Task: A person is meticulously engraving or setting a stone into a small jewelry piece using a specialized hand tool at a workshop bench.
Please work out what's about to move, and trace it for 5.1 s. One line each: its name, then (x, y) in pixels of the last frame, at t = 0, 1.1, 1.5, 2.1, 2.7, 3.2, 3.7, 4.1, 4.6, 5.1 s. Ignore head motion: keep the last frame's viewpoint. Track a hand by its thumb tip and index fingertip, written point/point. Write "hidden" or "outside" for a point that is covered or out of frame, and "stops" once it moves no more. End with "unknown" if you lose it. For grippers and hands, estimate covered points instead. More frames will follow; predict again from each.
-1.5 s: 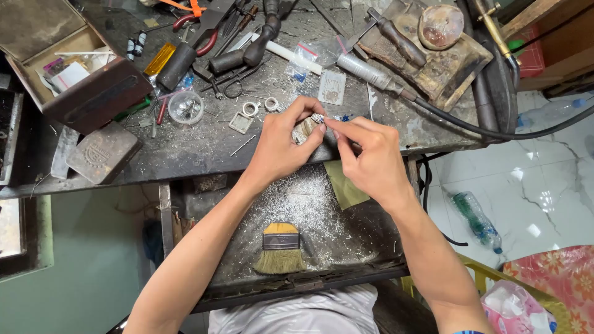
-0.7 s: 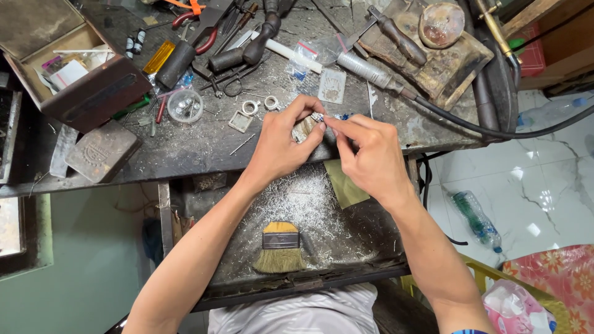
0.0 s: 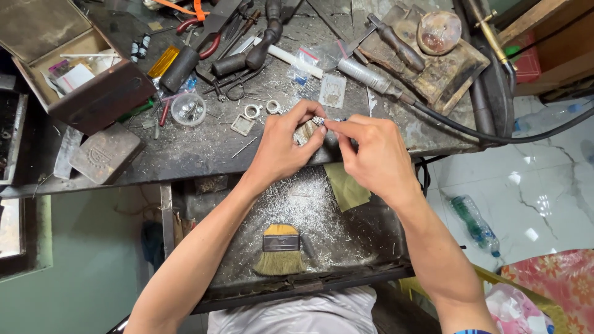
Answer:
left hand: (323, 132)/(325, 116) (324, 130)/(326, 116) (322, 131)/(326, 117) (320, 130)/(326, 118) (322, 131)/(326, 117) (315, 121)/(327, 113) (317, 125)/(326, 113) (322, 130)/(326, 114) stops
right hand: (343, 132)/(326, 131) (340, 131)/(327, 130) (340, 130)/(326, 132) (345, 135)/(338, 144) (340, 128)/(337, 138) (338, 133)/(325, 123) (337, 130)/(326, 123) (336, 130)/(323, 126) (337, 129)/(325, 135) (338, 129)/(331, 140)

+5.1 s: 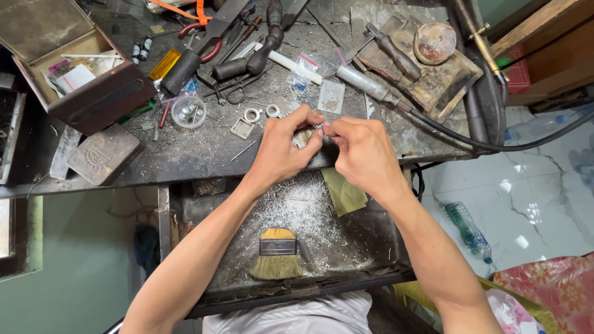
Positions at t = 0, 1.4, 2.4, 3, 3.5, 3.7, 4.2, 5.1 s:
small dark stone-setting tool: (329, 135) (332, 135) (374, 129) (377, 125) (360, 120) (347, 115) (365, 122) (359, 132)
left hand: (322, 133)/(321, 128) (322, 133)/(320, 126) (316, 133)/(324, 122) (316, 127)/(320, 102) (316, 123)/(308, 114) (319, 128)/(317, 114) (316, 131)/(324, 119) (317, 130)/(324, 120)
right hand: (337, 134)/(330, 145) (337, 136)/(324, 140) (373, 123)/(361, 116) (379, 118)/(368, 109) (365, 118)/(352, 112) (349, 110)/(338, 106) (361, 119)/(347, 112) (360, 128)/(350, 127)

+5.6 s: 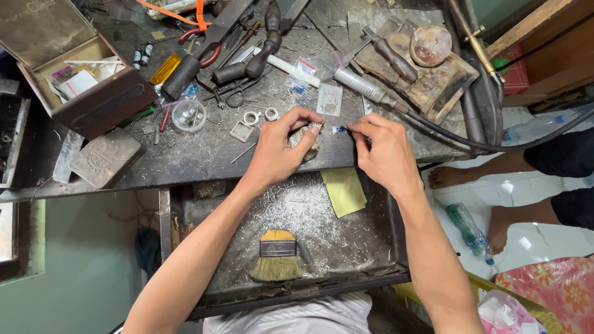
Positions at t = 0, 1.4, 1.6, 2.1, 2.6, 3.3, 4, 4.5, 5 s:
small dark stone-setting tool: (356, 134) (358, 134) (357, 134) (358, 126) (343, 120) (356, 134) stops
right hand: (357, 131)/(349, 130) (358, 131)/(350, 128) (356, 133)/(349, 130) (355, 122)/(345, 117) (347, 118)/(335, 115) (357, 134)/(348, 132) (357, 132)/(350, 131) (362, 137)/(353, 134) (360, 137)/(352, 134)

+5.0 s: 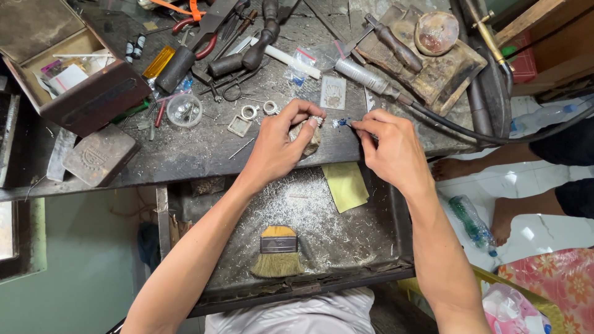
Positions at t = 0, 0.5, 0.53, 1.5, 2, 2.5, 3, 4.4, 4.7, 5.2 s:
small dark stone-setting tool: (360, 130) (367, 131) (365, 130) (343, 142) (343, 143) (342, 142) (339, 139) (357, 134) stops
right hand: (362, 130)/(353, 128) (360, 125)/(349, 121) (356, 127)/(345, 122) (335, 131)/(323, 127) (336, 132)/(321, 127) (336, 133)/(320, 127) (335, 135)/(321, 130) (359, 132)/(347, 127) stops

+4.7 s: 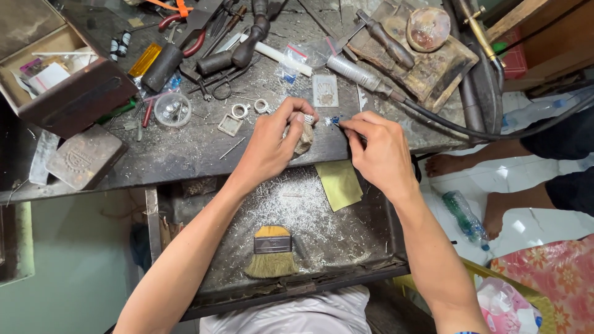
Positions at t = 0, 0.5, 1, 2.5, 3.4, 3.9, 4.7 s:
small dark stone-setting tool: (351, 132) (353, 130) (352, 132) (352, 131) (340, 109) (350, 129) (350, 129)
right hand: (350, 129)/(340, 127) (352, 127)/(342, 125) (350, 128)/(341, 126) (350, 128)/(342, 124) (348, 107)/(332, 100) (351, 129)/(340, 125) (349, 128)/(339, 125)

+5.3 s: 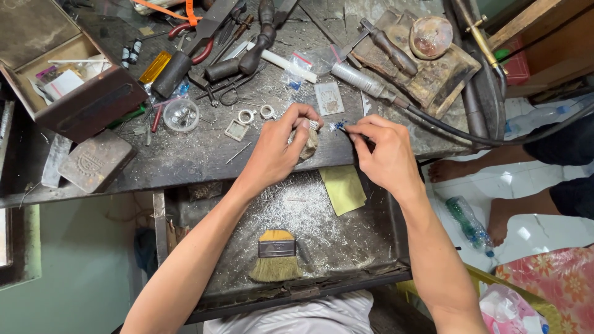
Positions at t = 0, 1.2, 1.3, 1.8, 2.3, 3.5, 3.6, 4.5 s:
small dark stone-setting tool: (355, 135) (355, 136) (356, 135) (357, 134) (346, 143) (339, 148) (339, 148) (334, 144)
right hand: (354, 134)/(345, 131) (355, 134)/(345, 132) (355, 134)/(345, 132) (355, 131)/(347, 128) (340, 136)/(327, 132) (335, 137)/(320, 133) stops

